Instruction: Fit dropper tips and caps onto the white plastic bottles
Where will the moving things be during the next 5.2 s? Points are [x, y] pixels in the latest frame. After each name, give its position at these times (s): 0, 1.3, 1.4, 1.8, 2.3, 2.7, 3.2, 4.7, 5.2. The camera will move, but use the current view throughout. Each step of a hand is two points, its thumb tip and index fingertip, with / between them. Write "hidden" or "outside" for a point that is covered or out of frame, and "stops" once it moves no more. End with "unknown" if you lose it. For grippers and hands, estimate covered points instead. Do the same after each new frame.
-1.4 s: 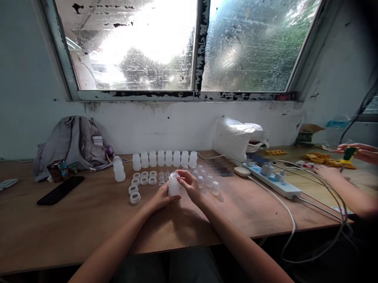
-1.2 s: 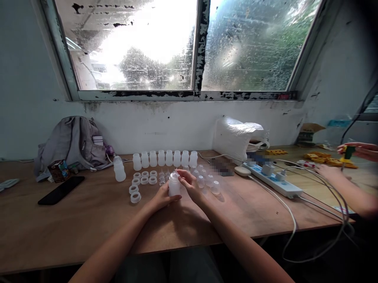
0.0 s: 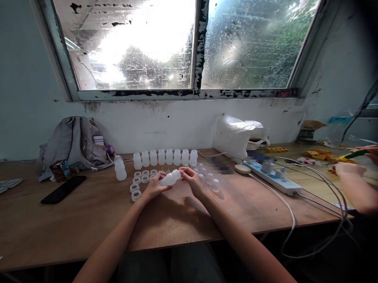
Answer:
white plastic bottle: [168, 180] [166, 182] [167, 183] [168, 181] [167, 180] [168, 182] [172, 188] [171, 182] [169, 182]
clear plastic cap: [216, 186] [216, 186] [216, 186] [216, 186] [216, 186] [216, 186] [216, 186] [203, 179] [202, 185]
left hand: [172, 187]/[168, 177] [169, 185]/[168, 182] [170, 188]/[170, 180] [164, 184]/[171, 177] [166, 183]/[168, 172] [168, 186]/[169, 175] [176, 185]/[177, 185] [174, 188]/[171, 177] [170, 187]/[169, 175]
right hand: [182, 172]/[180, 170] [180, 173]/[181, 177] [180, 173]/[183, 179] [180, 173]/[185, 184] [180, 174]/[181, 181] [181, 172]/[184, 182] [181, 173]/[175, 173] [199, 180]/[197, 177] [207, 183]/[204, 179]

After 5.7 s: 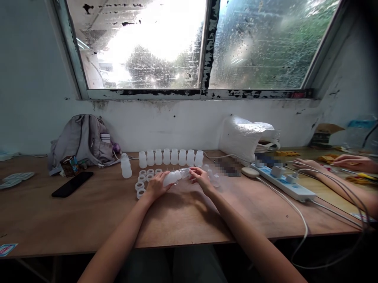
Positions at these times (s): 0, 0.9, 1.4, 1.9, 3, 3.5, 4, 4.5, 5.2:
white plastic bottle: [171, 178] [173, 182] [176, 189] [178, 190] [181, 193] [182, 189] [177, 182] [178, 184] [142, 157]
white collar with clear tip: [178, 175] [183, 179] [188, 190] [189, 191] [192, 193] [193, 187] [177, 172] [178, 172] hidden
clear plastic cap: [185, 173] [187, 179] [191, 190] [193, 191] [195, 193] [197, 187] [177, 169] [178, 168] hidden
left hand: [171, 184]/[171, 173] [174, 188]/[174, 177] [178, 195]/[181, 183] [178, 197]/[182, 184] [183, 200]/[184, 186] [184, 195]/[182, 180] [181, 192]/[175, 176] [178, 175]/[173, 165] [146, 145]/[141, 143]
right hand: [190, 171]/[189, 170] [191, 172]/[191, 176] [190, 174]/[187, 183] [189, 177]/[188, 184] [189, 180]/[189, 186] [199, 168]/[192, 176] [186, 181]/[184, 178] [189, 179]/[188, 177] [192, 179]/[190, 177]

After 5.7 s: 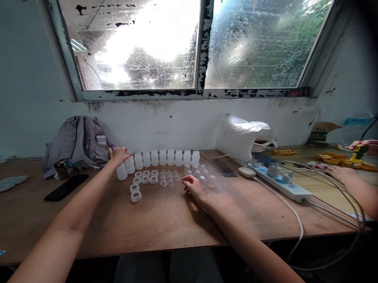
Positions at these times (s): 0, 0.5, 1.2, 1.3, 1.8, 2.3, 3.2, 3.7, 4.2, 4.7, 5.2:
white collar ring: [136, 197] [136, 197] [137, 195] [137, 195] [165, 175] [165, 183] [166, 189] [170, 188] stops
clear silicone tip: [171, 182] [171, 182] [171, 182] [171, 182] [171, 186] [167, 191] [169, 190] [171, 189] stops
left hand: [132, 153]/[127, 153] [131, 154]/[126, 153] [143, 197]/[138, 196] [143, 196]/[140, 195] [165, 177]/[165, 174] [165, 185]/[168, 181] [171, 192]/[170, 185] [168, 183]/[169, 183] [170, 184]/[170, 178] [172, 187]/[176, 182] [167, 192]/[174, 181]
right hand: [185, 182]/[183, 180] [184, 183]/[182, 181] [178, 189]/[174, 187] [175, 189]/[172, 188] [173, 189]/[168, 185] [177, 185]/[172, 185] [176, 187]/[171, 188] [174, 192]/[168, 183] [175, 187]/[173, 185] stops

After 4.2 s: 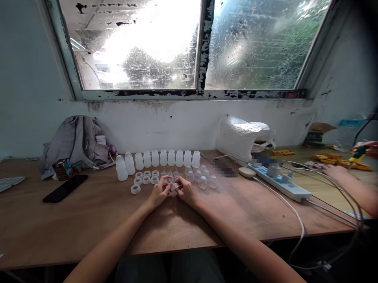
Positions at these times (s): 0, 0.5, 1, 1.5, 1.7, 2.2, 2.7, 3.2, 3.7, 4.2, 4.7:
clear silicone tip: [174, 188] [176, 188] [175, 189] [175, 189] [174, 188] [172, 188] [171, 187] [171, 185] [179, 180] stops
white plastic bottle: [139, 161] [139, 161] [139, 161] [139, 161] [139, 161] [139, 161] [139, 161] [139, 161] [139, 161] [141, 159] [155, 166]
left hand: [172, 184]/[172, 179] [174, 188]/[178, 183] [169, 193]/[176, 182] [173, 194]/[177, 184] [172, 193]/[176, 185] [170, 188]/[171, 184] [164, 186]/[169, 181] [170, 190]/[171, 182] [153, 165]/[151, 159] [144, 160]/[142, 159] [153, 165]/[154, 162]
right hand: [177, 187]/[175, 185] [177, 188]/[178, 186] [175, 188]/[177, 186] [177, 189]/[177, 187] [176, 189]/[177, 187] [173, 188]/[174, 186] [173, 184]/[172, 183] [173, 183]/[175, 186] [180, 178]/[181, 181] [177, 180]/[179, 184] [179, 177]/[180, 180]

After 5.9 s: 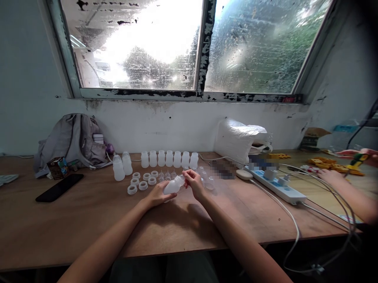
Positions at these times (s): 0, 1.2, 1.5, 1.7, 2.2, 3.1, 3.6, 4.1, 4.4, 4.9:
white collar ring: [179, 181] [180, 183] [180, 185] [180, 185] [178, 184] [181, 184] [176, 176] [174, 177] [173, 175] [176, 178]
white plastic bottle: [171, 188] [171, 191] [171, 192] [171, 192] [170, 189] [178, 195] [169, 183] stops
clear plastic cap: hidden hidden hidden hidden hidden hidden hidden [187, 178] [187, 169] [181, 176]
left hand: [177, 194]/[175, 186] [176, 196]/[176, 191] [176, 197]/[177, 192] [177, 197]/[176, 190] [173, 196]/[172, 181] [182, 191]/[185, 195] [174, 188]/[169, 177] [168, 186]/[167, 174] [167, 184]/[165, 174] [168, 187]/[168, 176]
right hand: [184, 172]/[184, 176] [183, 172]/[188, 180] [183, 173]/[190, 183] [183, 173]/[190, 183] [182, 175]/[189, 184] [182, 177]/[175, 180] [186, 172]/[184, 166] [188, 179]/[185, 175] [192, 168]/[192, 164] [184, 173]/[184, 173]

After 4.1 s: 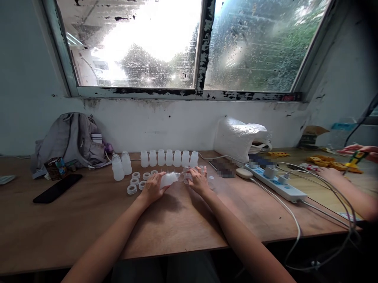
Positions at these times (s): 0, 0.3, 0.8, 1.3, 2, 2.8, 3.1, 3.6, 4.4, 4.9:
white collar ring: [174, 177] [173, 175] [176, 177] [180, 184] [182, 191] [182, 193] [184, 192] [176, 174] [172, 176] [172, 177]
clear silicone tip: [178, 175] [177, 173] [180, 175] [185, 184] [187, 191] [187, 193] [188, 192] [178, 169] [172, 172] hidden
white plastic bottle: [167, 181] [166, 179] [168, 181] [170, 186] [172, 193] [171, 195] [173, 194] [174, 185] [172, 189] [172, 190]
clear plastic cap: [187, 178] [188, 168] [181, 175] [184, 184] [186, 191] [185, 193] [187, 192] [178, 171] [172, 173] [172, 173]
left hand: [168, 185]/[167, 174] [167, 184]/[165, 173] [168, 187]/[168, 176] [171, 192]/[172, 179] [172, 200]/[175, 185] [173, 203]/[176, 187] [175, 201]/[177, 185] [177, 192]/[173, 183] [167, 174]/[169, 161] [178, 176]/[174, 172]
right hand: [188, 178]/[185, 174] [192, 167]/[192, 163] [185, 172]/[184, 172] [188, 169]/[184, 178] [184, 172]/[180, 185] [179, 178]/[178, 186] [183, 174]/[179, 181] [188, 169]/[182, 171] [173, 185]/[173, 175] [172, 187]/[173, 174]

